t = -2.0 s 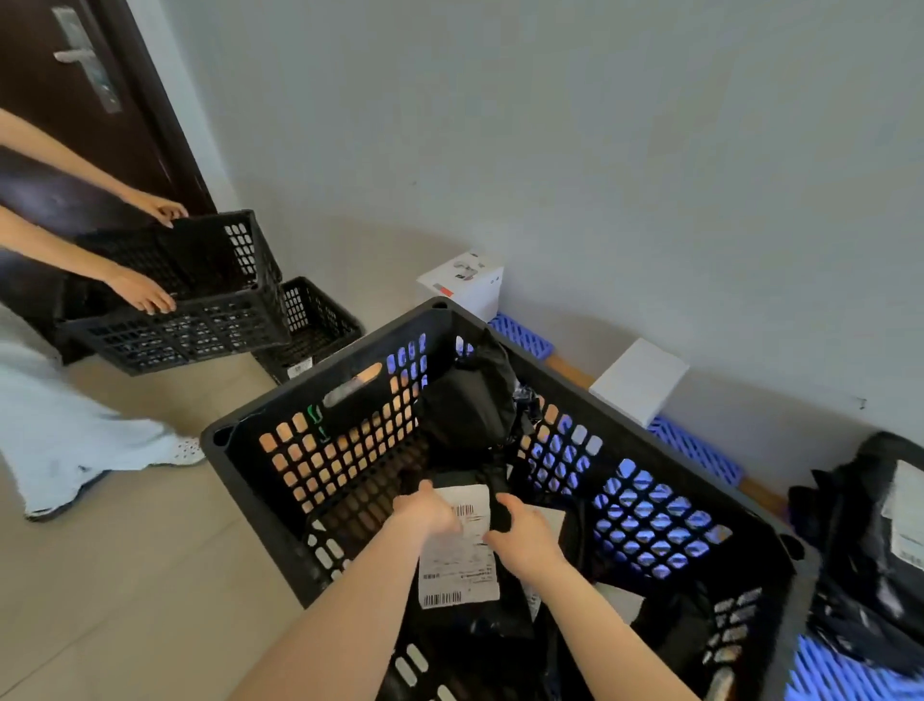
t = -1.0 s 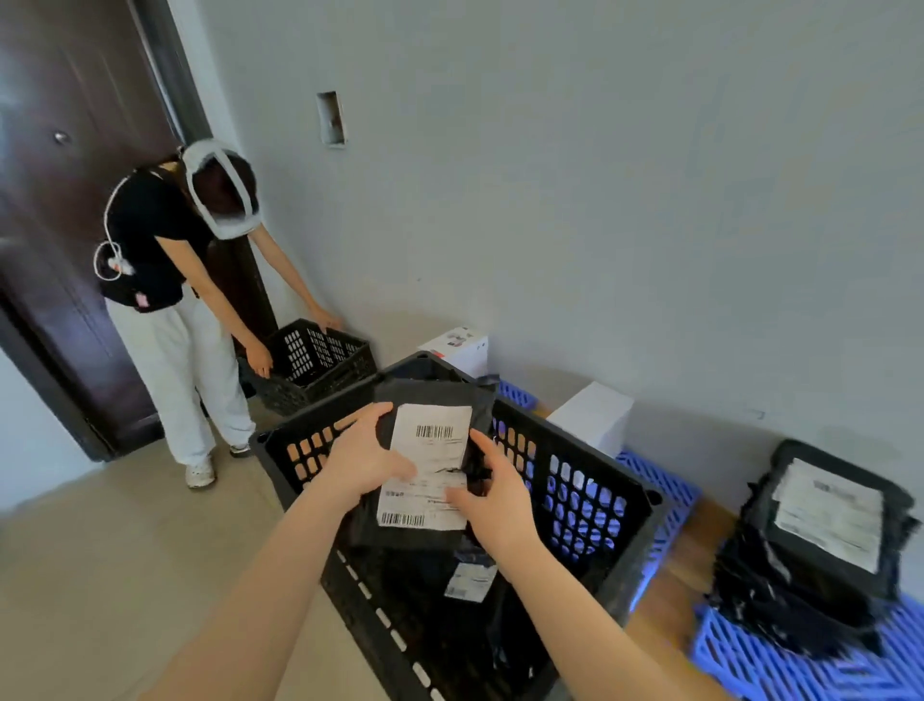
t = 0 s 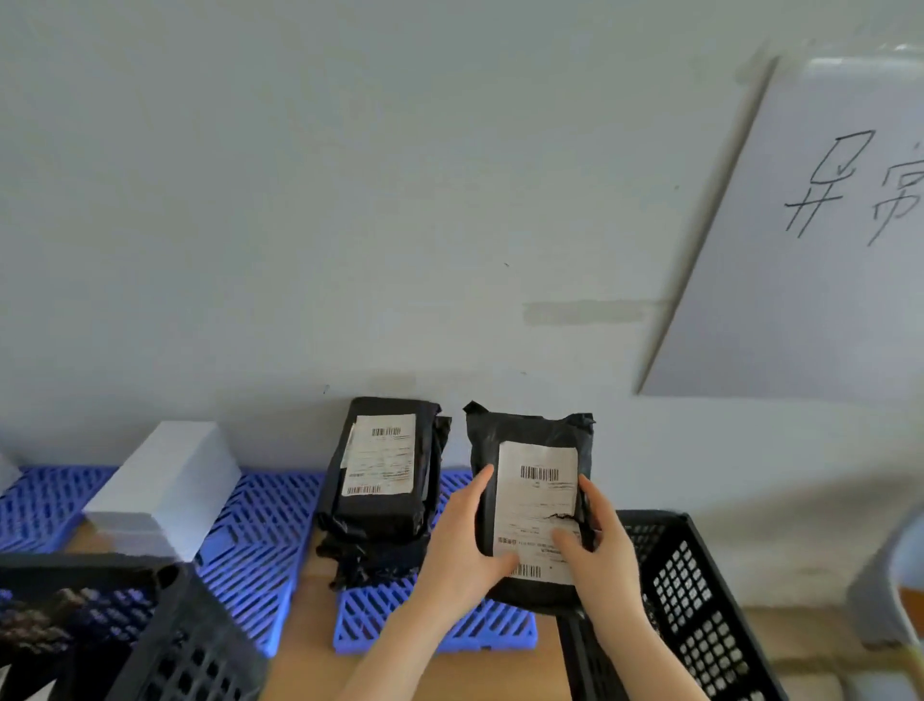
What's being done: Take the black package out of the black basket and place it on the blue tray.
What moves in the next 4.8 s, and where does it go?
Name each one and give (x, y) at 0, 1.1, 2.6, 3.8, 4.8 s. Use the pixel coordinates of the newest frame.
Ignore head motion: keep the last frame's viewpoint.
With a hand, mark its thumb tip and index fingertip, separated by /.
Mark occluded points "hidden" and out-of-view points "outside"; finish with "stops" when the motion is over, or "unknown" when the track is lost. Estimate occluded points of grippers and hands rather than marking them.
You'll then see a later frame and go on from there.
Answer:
black package with cracked white label: (531, 506) (493, 498) (484, 536) stops
left hand: (518, 551)/(488, 463) (504, 541)/(485, 501) outside/(126, 659) outside outside
right hand: (560, 530)/(578, 477) (516, 520)/(526, 486) (225, 610)/(193, 592) outside outside

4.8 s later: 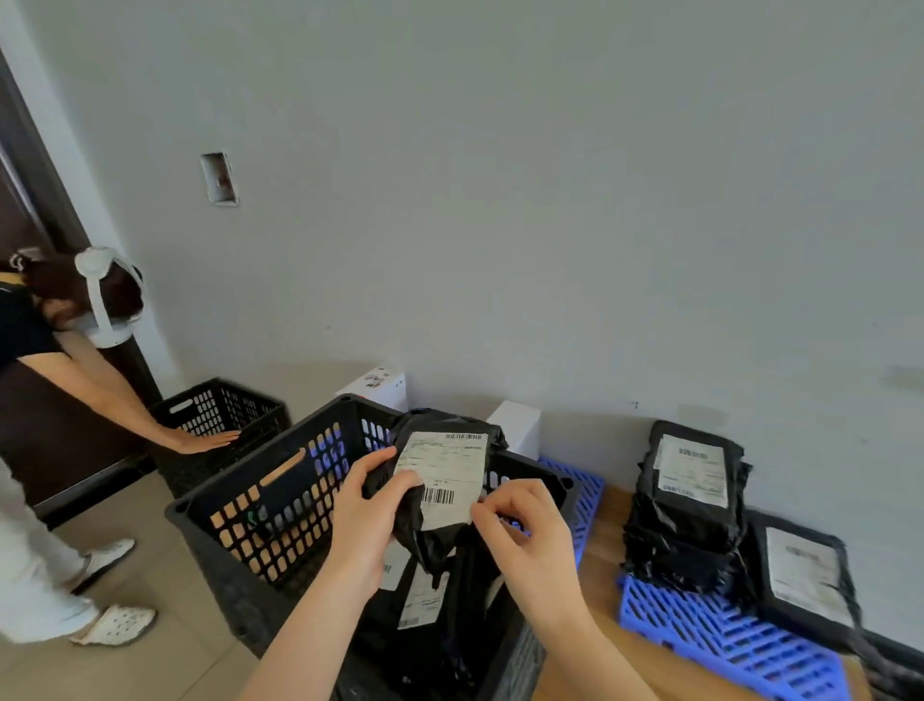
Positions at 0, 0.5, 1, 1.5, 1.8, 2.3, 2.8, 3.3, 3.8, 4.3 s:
crumpled black package with white label: (445, 481) (715, 496) (885, 556) (840, 578) (812, 575) stops
black package with split white label: (387, 575) (387, 575) (387, 575) (387, 575) (387, 575) (387, 575) (387, 575) (387, 575) (384, 572) (400, 591)
left hand: (415, 473)/(400, 448) (682, 500)/(647, 430) (871, 570)/(817, 498) (827, 578)/(819, 547) (816, 580)/(794, 547) (832, 589)/(820, 551) (834, 604)/(851, 574) (503, 524)/(507, 495) (379, 519)/(362, 483) (370, 562)/(361, 530)
right hand: (472, 514)/(476, 522) (746, 528)/(775, 477) outside (886, 613)/(882, 570) (846, 599)/(848, 567) (865, 599)/(872, 569) (883, 617)/(879, 585) (567, 501)/(559, 478) (400, 506)/(410, 483) (388, 552)/(407, 532)

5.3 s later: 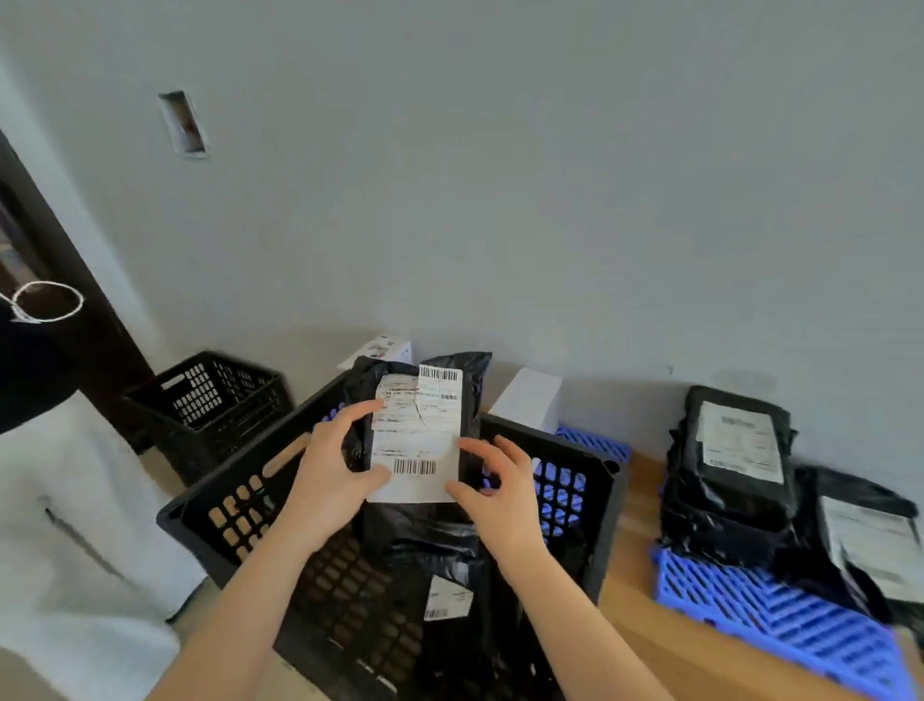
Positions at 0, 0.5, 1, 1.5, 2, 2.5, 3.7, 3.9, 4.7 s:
black package with split white label: (417, 455) (704, 485) outside (881, 566) (857, 549) (906, 524) (873, 517) stops
black package with torn white label: (453, 610) hidden hidden hidden hidden hidden (459, 583) (465, 593) (426, 531)
left hand: (389, 472)/(386, 400) (739, 510)/(740, 435) outside (907, 549)/(911, 526) (880, 528)/(882, 502) (920, 536)/(923, 504) (460, 552)/(452, 516) (454, 571)/(446, 532) (415, 526)/(403, 467)
right hand: (446, 483)/(455, 442) (809, 556)/(844, 486) outside outside outside outside (480, 523)/(486, 494) (475, 550)/(485, 519) (444, 517)/(457, 473)

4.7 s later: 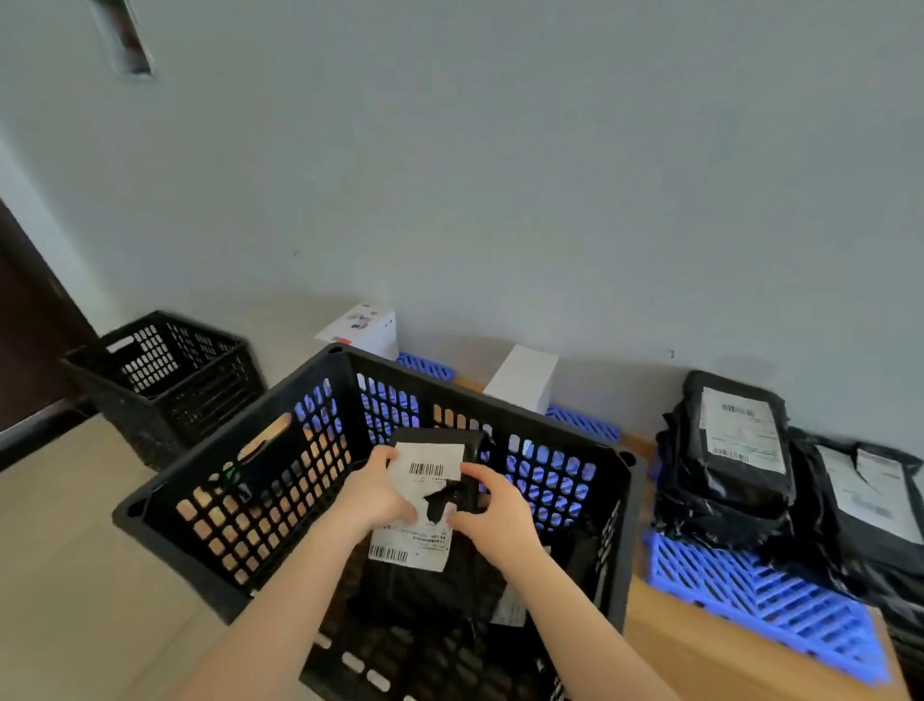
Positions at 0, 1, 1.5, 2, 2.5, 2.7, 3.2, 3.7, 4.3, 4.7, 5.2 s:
black package with torn white label: (422, 520) outside outside (865, 498) (881, 485) (889, 489) stops
wrinkled black package with white label: (549, 581) (549, 581) (549, 581) (549, 581) (549, 581) (549, 581) (549, 581) (549, 581) (526, 588) (517, 588) (496, 520)
left hand: (414, 518)/(397, 453) outside outside (890, 507)/(883, 466) (904, 500)/(885, 455) outside/(919, 466) outside (584, 472)/(570, 440) (518, 638)/(513, 553) (500, 633)/(507, 556) (481, 547)/(478, 487)
right hand: (448, 510)/(460, 462) outside outside (915, 501)/outside outside outside outside (643, 458)/(639, 428) (531, 559)/(532, 530) (539, 548)/(528, 532) (519, 484)/(508, 451)

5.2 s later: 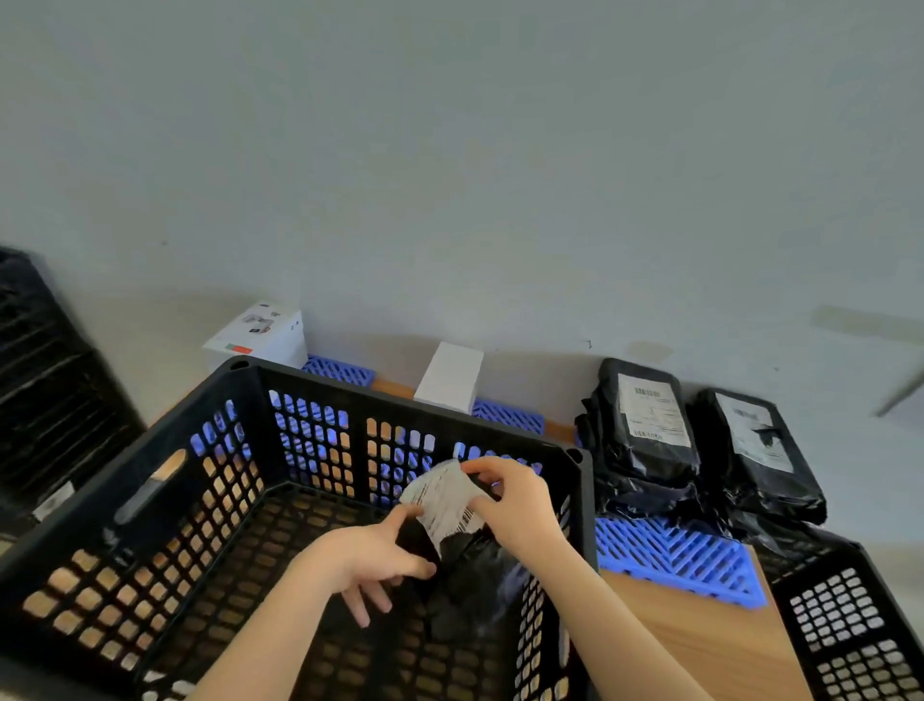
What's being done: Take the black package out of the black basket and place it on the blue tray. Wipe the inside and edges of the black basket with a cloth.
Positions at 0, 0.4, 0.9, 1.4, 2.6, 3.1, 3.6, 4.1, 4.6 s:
wrinkled black package with white label: (459, 542) (584, 509) outside (859, 454) (768, 417) (755, 415) (760, 421) stops
left hand: (440, 570)/(425, 503) (532, 536)/(465, 429) (846, 561)/(840, 458) (836, 482)/(819, 428) (806, 452)/(761, 410) (767, 449)/(749, 405) (806, 461)/(781, 413) (702, 668)/(697, 628) outside
right hand: (475, 497)/(459, 462) (586, 493)/(599, 438) outside (871, 498)/(895, 450) (786, 453)/(793, 422) (795, 440)/(788, 414) (856, 469)/(857, 435) (769, 598)/(756, 574) outside

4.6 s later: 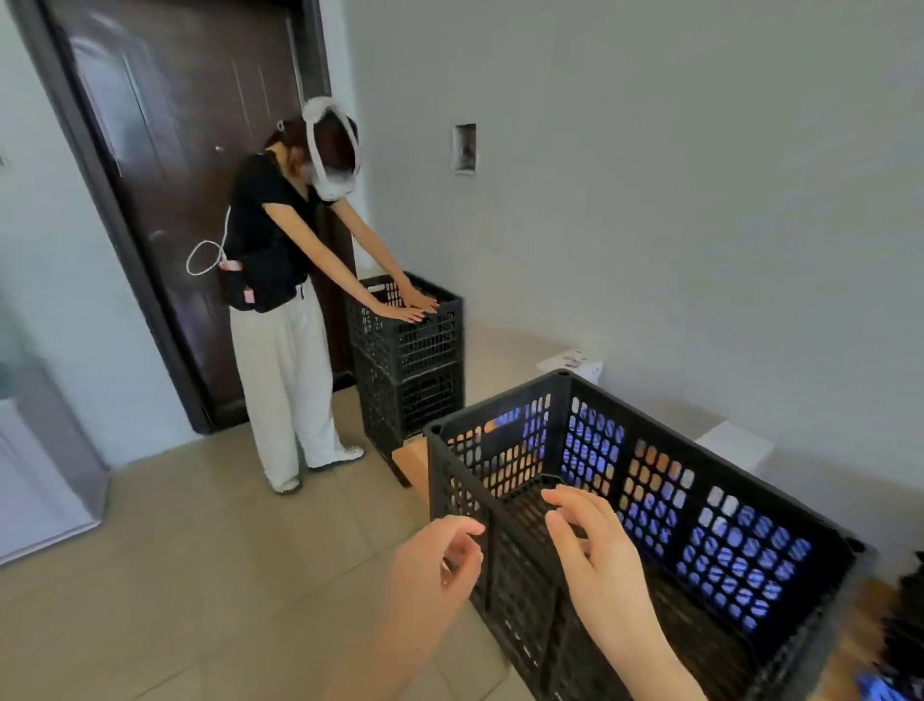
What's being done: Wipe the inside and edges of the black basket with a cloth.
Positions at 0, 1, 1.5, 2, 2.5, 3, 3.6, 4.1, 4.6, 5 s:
gray and green folded cloth: hidden (469, 449) (469, 449) (468, 453) (420, 472) (360, 421) (446, 453) (433, 450) (455, 474) (553, 575)
left hand: (476, 554)/(488, 540) (374, 378)/(380, 371) (421, 425)/(432, 409) (424, 469)/(451, 456) (381, 484)/(397, 471) (355, 412)/(375, 394) (401, 439)/(428, 388) (408, 441)/(433, 410) (406, 456)/(434, 425) (410, 478)/(442, 428)
right hand: (551, 516)/(541, 495) (376, 361)/(385, 349) (430, 395)/(450, 391) (442, 466)/(463, 451) (378, 499)/(391, 482) (357, 425)/(376, 408) (414, 457)/(447, 426) (422, 441)/(447, 433) (445, 475)/(461, 454) (542, 594)/(562, 552)

